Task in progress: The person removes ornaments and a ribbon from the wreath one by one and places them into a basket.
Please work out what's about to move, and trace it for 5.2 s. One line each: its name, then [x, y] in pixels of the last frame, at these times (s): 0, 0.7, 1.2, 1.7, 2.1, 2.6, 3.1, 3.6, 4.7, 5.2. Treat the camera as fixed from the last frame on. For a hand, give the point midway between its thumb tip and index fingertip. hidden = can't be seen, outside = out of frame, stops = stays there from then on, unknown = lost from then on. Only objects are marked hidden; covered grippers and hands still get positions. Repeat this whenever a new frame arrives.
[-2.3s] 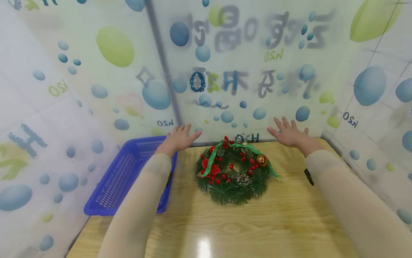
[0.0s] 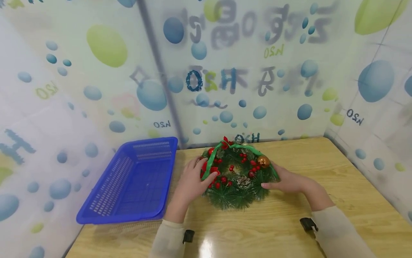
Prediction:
small red ball ornament: [224, 179] [224, 179] [224, 179] [224, 178] [217, 170] [205, 160] [183, 134] hidden [142, 167] [143, 168]
left hand: [209, 165] [221, 178] [223, 179] [223, 178] [216, 170] [205, 159] [182, 134] [143, 148] [135, 156] [179, 118]

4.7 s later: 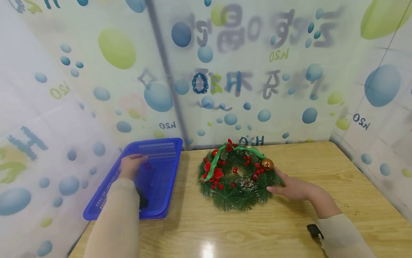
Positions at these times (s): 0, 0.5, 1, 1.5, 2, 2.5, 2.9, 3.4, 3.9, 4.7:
small red ball ornament: [254, 177] [254, 177] [254, 177] [254, 177] [255, 177] [254, 174] [248, 160] [229, 146] [204, 138] [155, 146]
left hand: [141, 155] [184, 119] [250, 163] [254, 177] [254, 177] [253, 177] [244, 161] [227, 147] [202, 138] [150, 145]

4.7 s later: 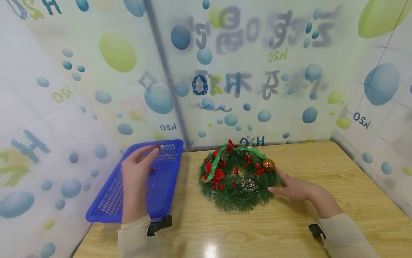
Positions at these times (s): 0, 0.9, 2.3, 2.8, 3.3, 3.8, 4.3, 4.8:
small red ball ornament: [156, 148] [143, 162] hidden [168, 178] stops
left hand: [151, 146] [138, 163] [186, 155] [209, 154] [212, 161] [210, 159] [212, 165] [211, 165]

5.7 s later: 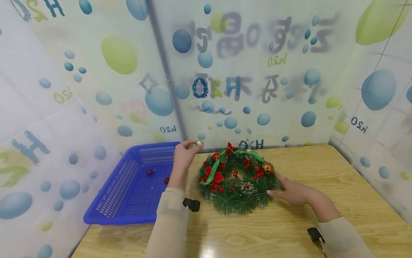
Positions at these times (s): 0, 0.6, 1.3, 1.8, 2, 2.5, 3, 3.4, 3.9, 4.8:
small pale gold ball ornament: [200, 144] [173, 130] [158, 155] [163, 165] [163, 166] [168, 173] stops
left hand: [198, 143] [171, 131] [156, 156] [160, 167] [162, 168] [162, 148] [178, 129] [197, 128] [207, 144] [213, 158]

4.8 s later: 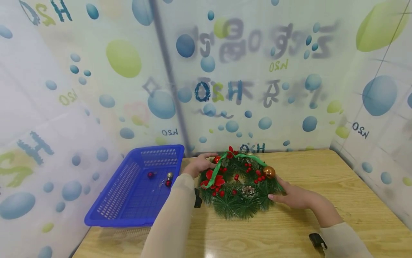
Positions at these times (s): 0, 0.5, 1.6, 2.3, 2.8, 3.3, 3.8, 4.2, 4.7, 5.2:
large red ball ornament: [216, 159] [215, 158] [210, 151] [203, 138] [192, 134] [162, 129] [145, 141] [145, 150] [153, 163] [159, 165]
left hand: [214, 160] [214, 160] [208, 150] [200, 137] [189, 132] [161, 128] [144, 139] [145, 149] [152, 165] [158, 167]

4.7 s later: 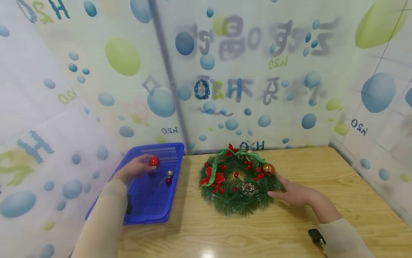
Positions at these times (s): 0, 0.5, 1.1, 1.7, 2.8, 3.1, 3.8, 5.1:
large red ball ornament: [154, 162] [160, 163] [158, 165] [160, 203] stops
left hand: [152, 163] [158, 165] [155, 168] [146, 184] [179, 143] [219, 138] [269, 165] [269, 170]

